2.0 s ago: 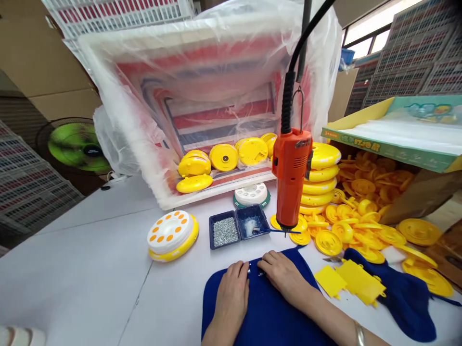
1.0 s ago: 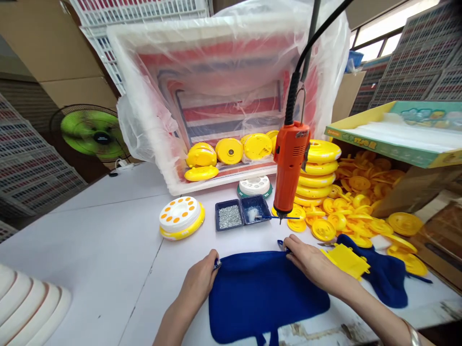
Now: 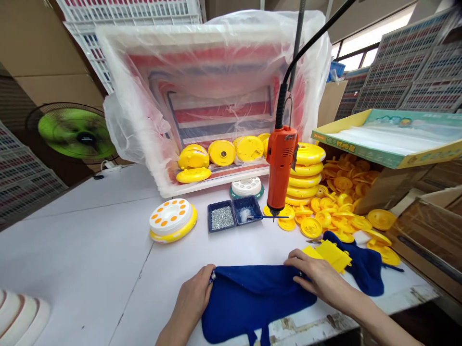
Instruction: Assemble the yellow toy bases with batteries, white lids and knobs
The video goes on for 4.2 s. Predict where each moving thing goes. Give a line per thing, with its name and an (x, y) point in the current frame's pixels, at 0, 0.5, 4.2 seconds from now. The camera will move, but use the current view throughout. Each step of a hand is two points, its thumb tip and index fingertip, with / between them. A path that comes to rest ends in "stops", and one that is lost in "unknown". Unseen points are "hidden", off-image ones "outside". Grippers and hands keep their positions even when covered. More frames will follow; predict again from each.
blue cloth mat: (256, 298) (255, 299) (245, 332)
black AA battery: (213, 276) (209, 274) (160, 326)
left hand: (207, 280)/(216, 274) (206, 276)/(214, 271) (185, 299)/(183, 313)
right hand: (300, 273)/(287, 269) (305, 276)/(301, 281) (297, 267)/(301, 272)

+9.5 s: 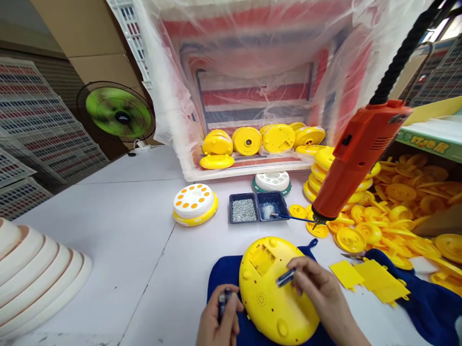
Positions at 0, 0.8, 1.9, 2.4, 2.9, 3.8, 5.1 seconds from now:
black AA battery: (286, 278) hidden (265, 259) (259, 253) stops
black AA battery: hidden (235, 292) (242, 301) (241, 304) (266, 310) (262, 260) (263, 257)
right hand: (293, 272)/(287, 272) (267, 261)/(260, 262) (266, 253)/(268, 259) (286, 292)/(281, 291) (275, 299)/(276, 298) (273, 253)/(269, 255) (306, 269)/(299, 252)

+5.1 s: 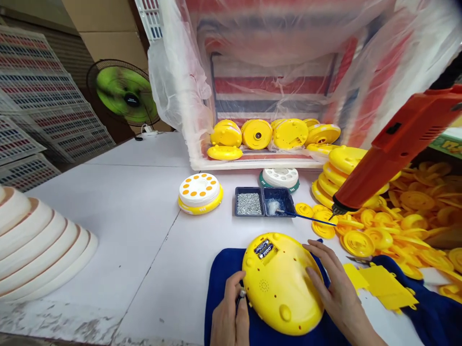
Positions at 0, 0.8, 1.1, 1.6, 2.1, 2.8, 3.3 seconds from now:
black AA battery: (242, 292) (268, 258) (275, 255) stops
left hand: (242, 290)/(243, 274) (268, 262)/(268, 255) (269, 258)/(272, 267) (266, 257)/(268, 263) (268, 258)/(271, 266) (268, 269)/(269, 248) (266, 272)/(269, 249)
right hand: (309, 266)/(303, 249) (308, 277)/(303, 258) (308, 277)/(303, 260) (308, 279)/(303, 267) stops

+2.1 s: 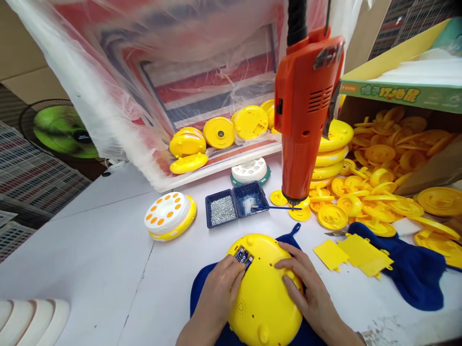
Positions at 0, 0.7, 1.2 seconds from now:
left hand: (243, 271)/(250, 276) (245, 282)/(243, 258) (244, 285)/(245, 259)

